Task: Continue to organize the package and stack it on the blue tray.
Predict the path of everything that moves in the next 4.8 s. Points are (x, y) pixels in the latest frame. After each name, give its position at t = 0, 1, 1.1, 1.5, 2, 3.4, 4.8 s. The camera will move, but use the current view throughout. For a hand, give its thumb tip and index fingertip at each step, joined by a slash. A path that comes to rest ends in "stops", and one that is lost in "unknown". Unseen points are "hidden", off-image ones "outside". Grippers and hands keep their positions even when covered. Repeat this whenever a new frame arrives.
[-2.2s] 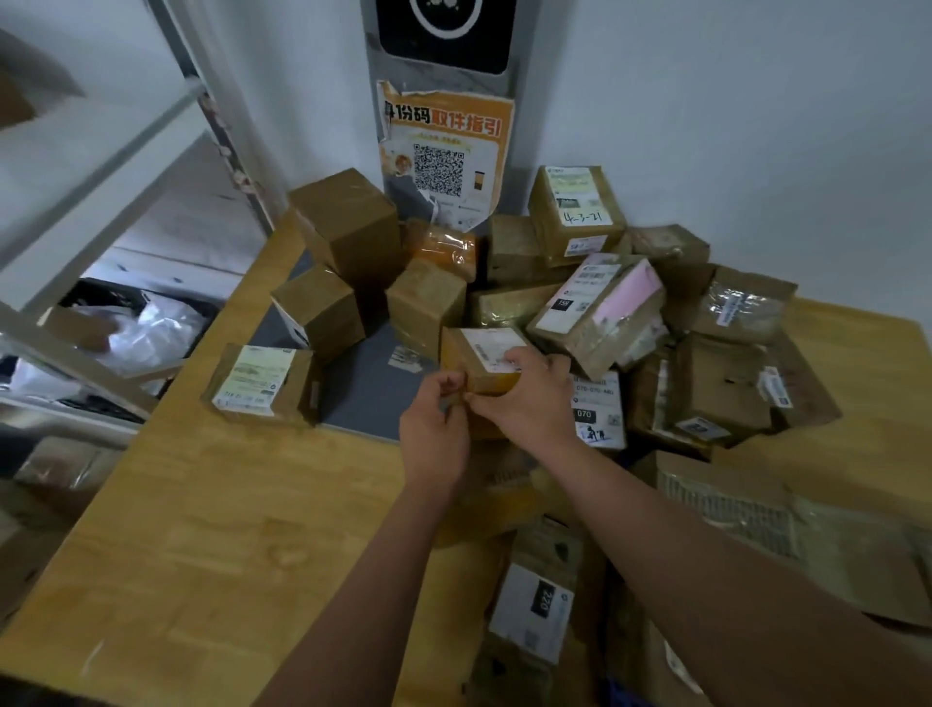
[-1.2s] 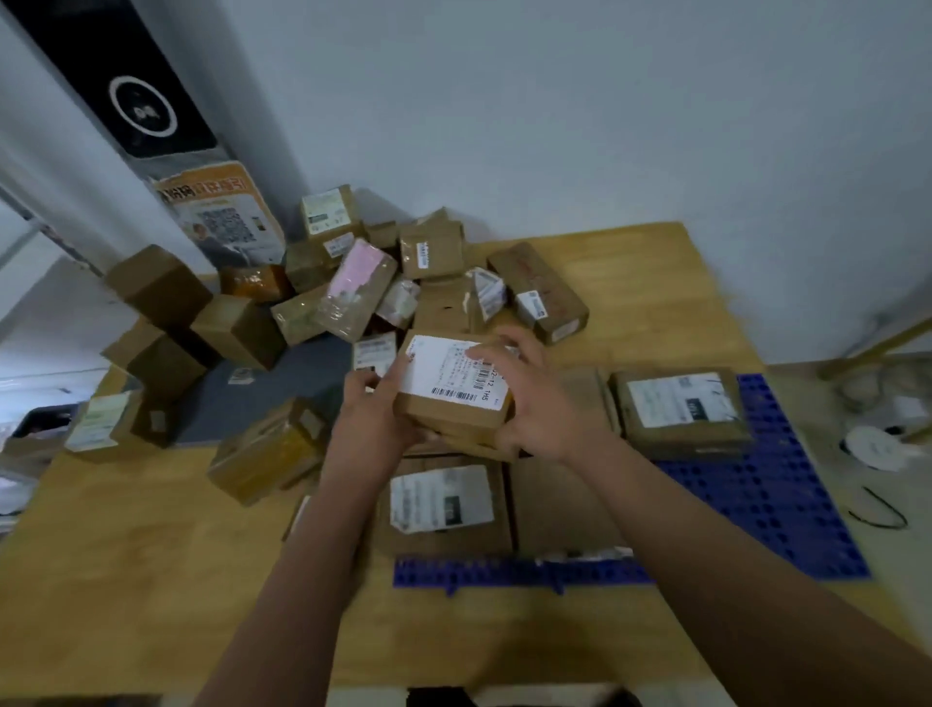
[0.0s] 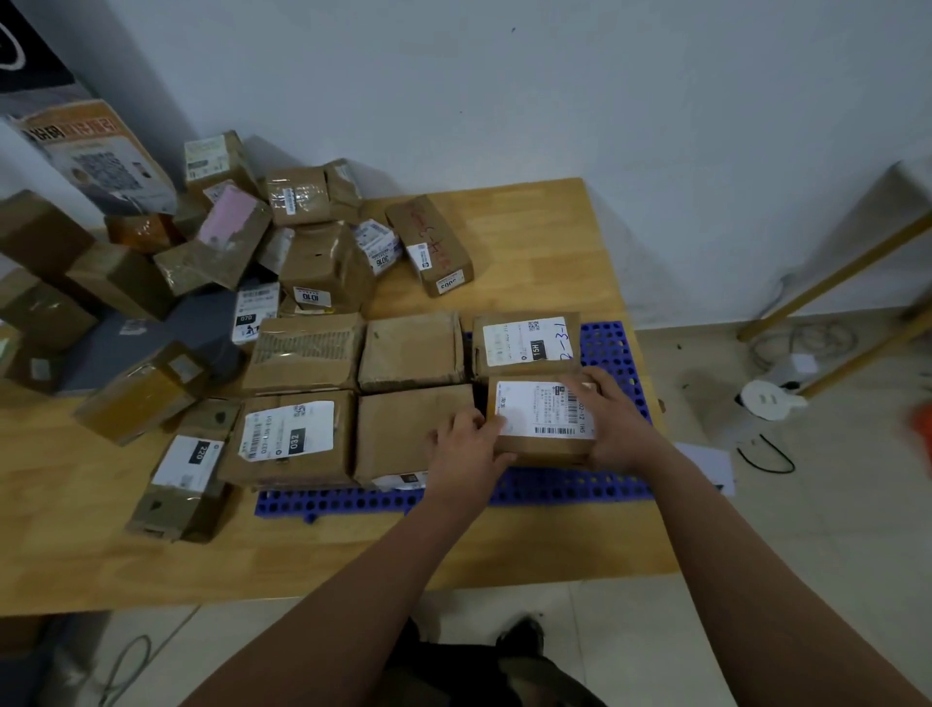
long cardboard box with red writing: (430, 245) (430, 245) (430, 245) (430, 245) (430, 245) (445, 218) (620, 388)
left hand: (513, 448)/(499, 411) (480, 402)/(465, 369) (480, 390)/(465, 355) (473, 380)/(460, 342) (470, 362)/(455, 328) (427, 280)/(431, 272) (594, 391)/(562, 357)
right hand: (576, 466)/(567, 372) (576, 359)/(603, 343) (567, 358)/(593, 344) (561, 360)/(566, 353) (542, 334)/(563, 320) (440, 256)/(476, 219) (604, 439)/(661, 400)

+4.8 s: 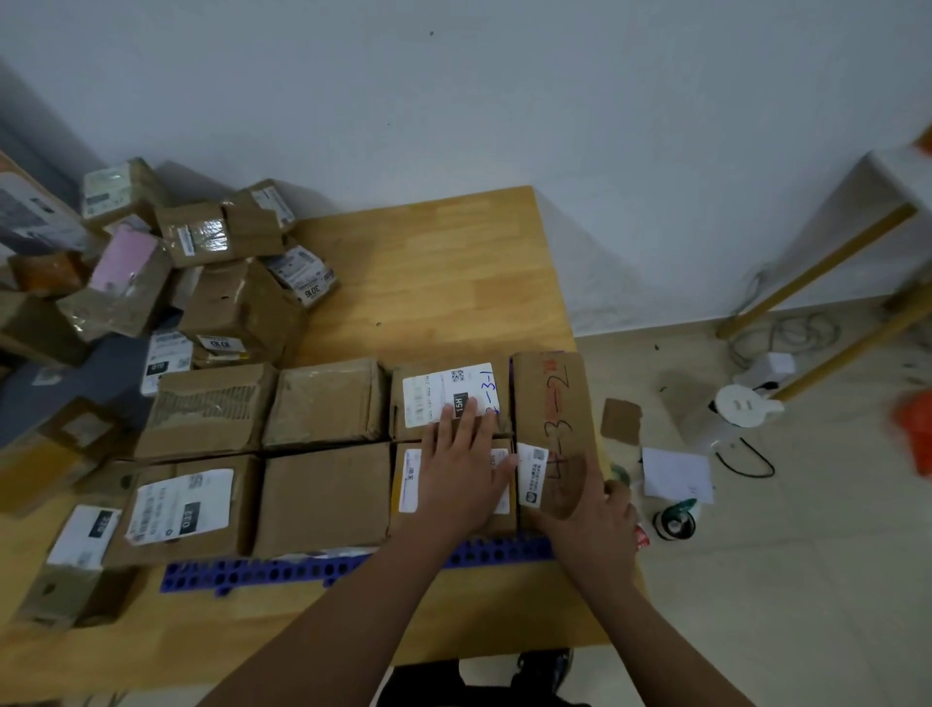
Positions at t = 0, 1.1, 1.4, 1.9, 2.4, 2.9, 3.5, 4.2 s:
plain cardboard box with yellow tape: (55, 452) (55, 452) (55, 452) (55, 452) (55, 452) (55, 452) (41, 439) (86, 376)
left hand: (513, 451)/(487, 405) (480, 456)/(451, 414) (398, 471)/(373, 424) (183, 469)/(188, 431) (36, 540)/(30, 505) outside outside (4, 416)/(11, 384)
right hand: (528, 502)/(593, 452) (502, 468)/(522, 427) (423, 467)/(434, 421) (232, 466)/(240, 427) (80, 505)/(85, 475) outside/(32, 467) outside/(44, 414) (27, 380)/(109, 369)

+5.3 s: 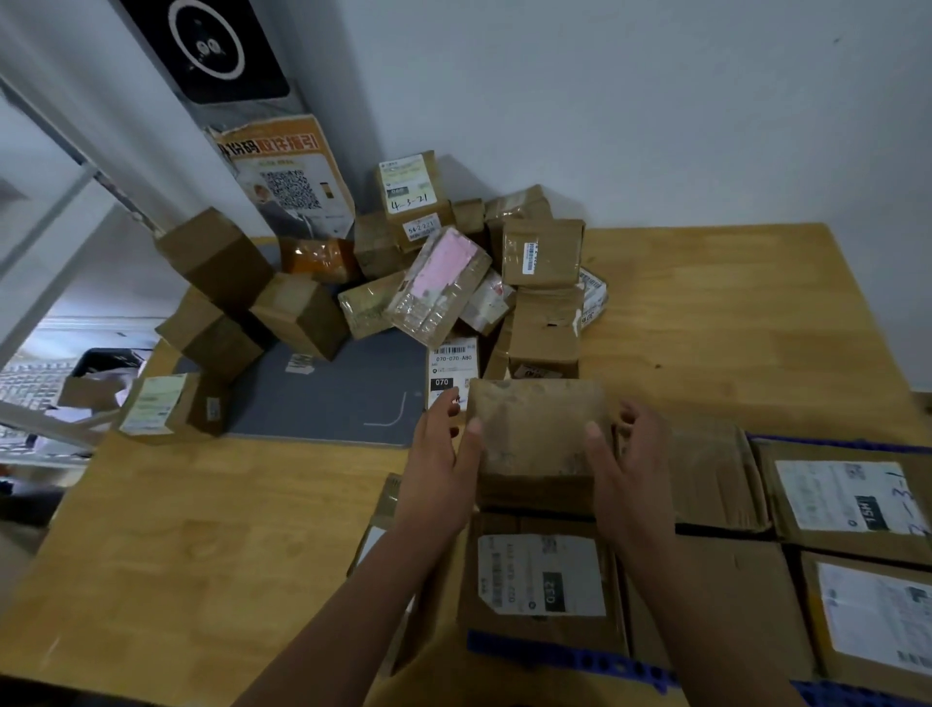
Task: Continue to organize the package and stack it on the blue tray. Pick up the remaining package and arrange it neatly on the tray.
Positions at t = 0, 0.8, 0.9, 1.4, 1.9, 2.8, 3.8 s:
cardboard box with white barcode label: (542, 252) (543, 249) (546, 250) (549, 230) (652, 226) (775, 445) (571, 599)
left hand: (476, 415)/(458, 384) (515, 272)/(498, 218) (526, 284)/(503, 209) (537, 276)/(518, 225) (632, 295)/(607, 257) (750, 499)/(716, 454) (534, 676)/(488, 564)
right hand: (590, 418)/(618, 392) (564, 250)/(602, 208) (558, 251)/(594, 203) (562, 242)/(579, 219) (679, 265)/(715, 231) (831, 488)/(849, 445) (658, 616)/(663, 572)

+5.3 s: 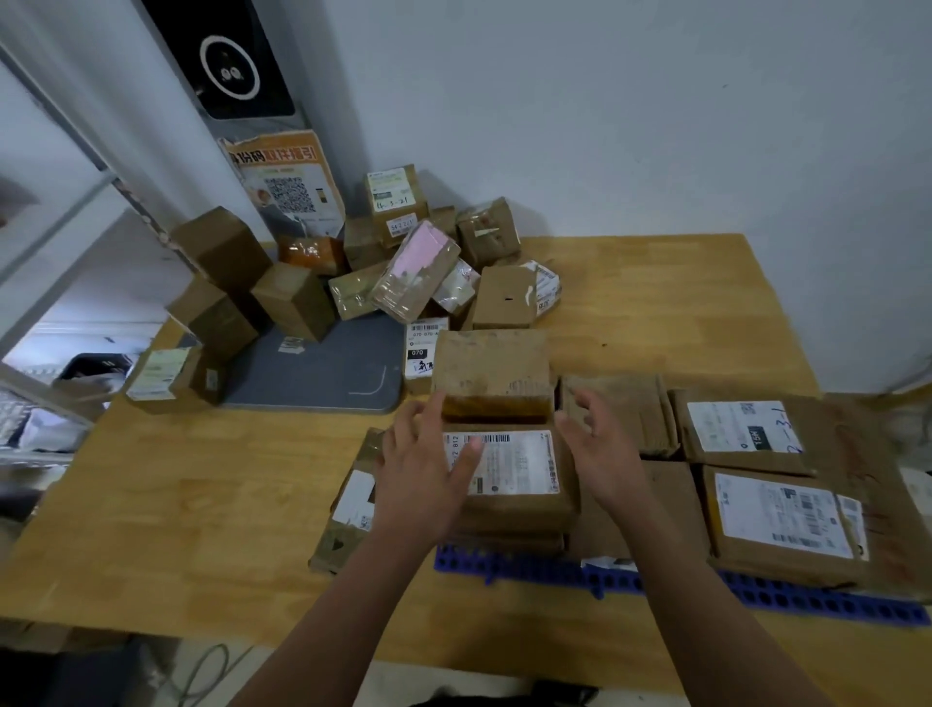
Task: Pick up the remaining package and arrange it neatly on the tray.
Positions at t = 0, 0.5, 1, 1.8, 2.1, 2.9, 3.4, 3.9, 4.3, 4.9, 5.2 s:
cardboard box marked 2-2-3 in blue: (504, 297) (504, 297) (497, 296) (549, 243) (613, 272) (658, 365) (639, 365) (611, 388) (613, 382) (606, 388) (608, 387)
left hand: (479, 433)/(441, 385) (448, 353)/(415, 325) (439, 301)/(442, 289) (510, 254)/(516, 228) (573, 257)/(563, 221) (630, 396)/(639, 307) (606, 328)/(605, 289) (564, 351)/(549, 320) (568, 345)/(551, 319) (580, 348)/(557, 321) (587, 345)/(564, 317)
right hand: (561, 408)/(575, 384) (539, 330)/(546, 303) (508, 279)/(520, 270) (571, 240)/(574, 234) (641, 265)/(658, 251) (672, 341)/(691, 299) (668, 393)/(665, 327) (649, 424)/(632, 340) (648, 425)/(640, 340) (634, 418)/(637, 340) (635, 378)/(644, 330)

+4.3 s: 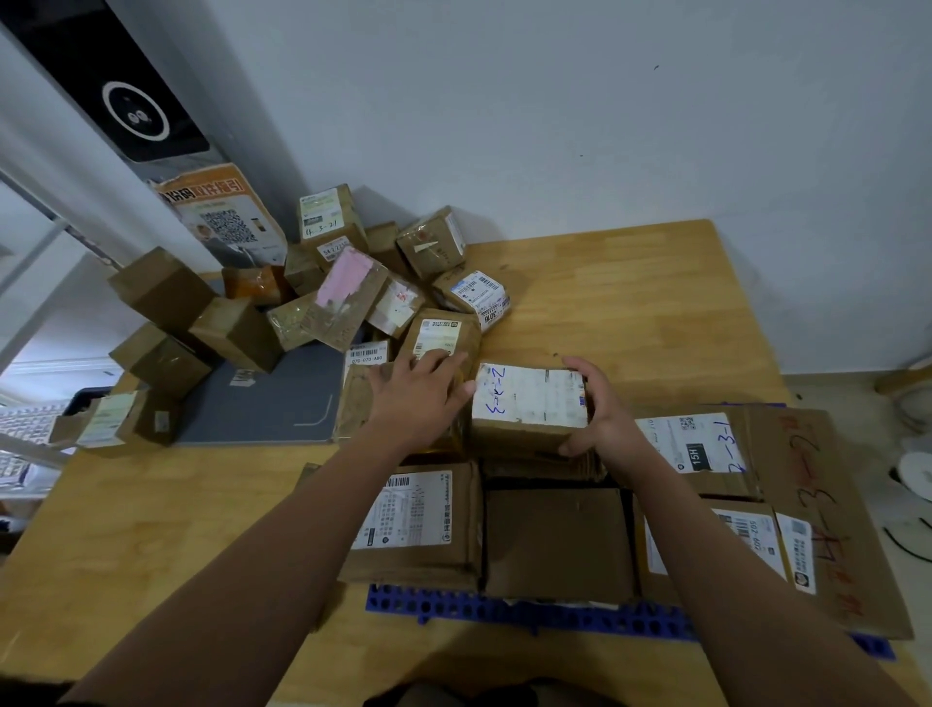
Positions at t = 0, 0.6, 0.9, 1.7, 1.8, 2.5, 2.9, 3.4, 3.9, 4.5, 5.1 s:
cardboard box marked 2-2-3 in blue: (530, 410) (523, 417) (522, 417) (506, 417) (506, 417) (506, 417) (506, 417) (506, 417) (506, 417) (512, 412) (517, 411)
cardboard box with pink patch and 15H label: (345, 297) (345, 297) (345, 297) (345, 297) (346, 295) (358, 283) (402, 237) (608, 257) (649, 389) (681, 403) (695, 424)
left hand: (472, 376)/(463, 346) (481, 380)/(468, 349) (487, 377)/(473, 344) (313, 335)/(305, 303) (307, 330)/(295, 303) (309, 317)/(318, 302) (332, 254)/(333, 228) (545, 273)/(554, 239) (628, 395)/(614, 373) (596, 417)/(595, 348) (654, 464)/(685, 351)
right hand: (559, 459)/(556, 363) (541, 453)/(554, 363) (539, 410)/(557, 353) (367, 312)/(372, 286) (348, 295)/(357, 274) (305, 295)/(353, 275) (382, 241)/(399, 225) (649, 262)/(621, 260) (707, 399)/(684, 393) (749, 400)/(723, 397) (737, 373)/(710, 372)

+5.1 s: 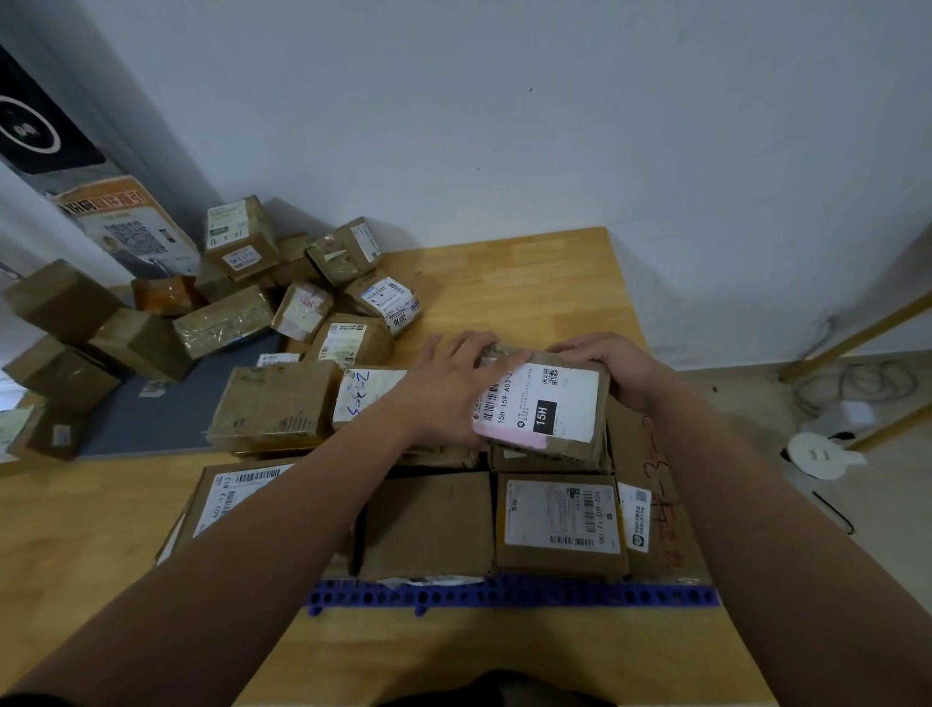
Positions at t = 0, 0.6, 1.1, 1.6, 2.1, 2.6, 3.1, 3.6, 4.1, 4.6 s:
cardboard box with pink patch and 15H label: (540, 407) (532, 408) (524, 409) (522, 410) (520, 410) (505, 408) (505, 408) hidden hidden hidden
small box with white 070 label: (278, 360) (278, 360) (278, 360) (278, 360) (278, 360) (278, 360) (278, 360) (278, 360) (275, 380) (247, 357)
left hand: (497, 443)/(521, 341) (496, 452)/(504, 353) (493, 447)/(496, 358) (493, 451)/(490, 363) (508, 434)/(494, 371) (469, 401)/(458, 354) (314, 372)/(311, 333) (219, 362)/(239, 342) (295, 409)/(275, 354) (272, 376)/(242, 340)
right hand: (561, 358)/(547, 359) (557, 372)/(554, 355) (557, 375)/(553, 358) (555, 366)/(558, 348) (552, 362)/(559, 345) (508, 362)/(520, 331) (400, 342)/(406, 307) (326, 312)/(342, 291) (293, 333)/(306, 312) (273, 329)/(288, 309)

